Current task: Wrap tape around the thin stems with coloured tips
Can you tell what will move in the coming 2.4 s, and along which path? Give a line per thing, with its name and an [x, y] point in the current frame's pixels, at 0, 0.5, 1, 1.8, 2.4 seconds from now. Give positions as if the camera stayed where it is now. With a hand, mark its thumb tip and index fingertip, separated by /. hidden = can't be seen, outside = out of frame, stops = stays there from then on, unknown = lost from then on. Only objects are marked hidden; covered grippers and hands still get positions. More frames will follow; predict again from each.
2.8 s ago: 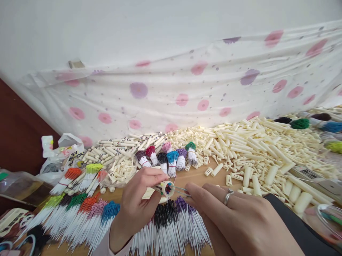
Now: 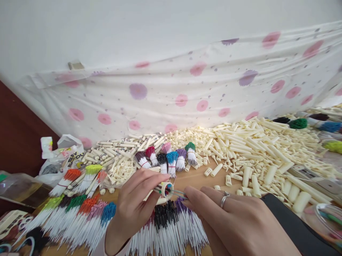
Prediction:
left hand: [158, 185]/[170, 178] [160, 185]/[170, 178] [161, 185]/[171, 177] [164, 188]/[174, 179] [166, 189]/[175, 180]

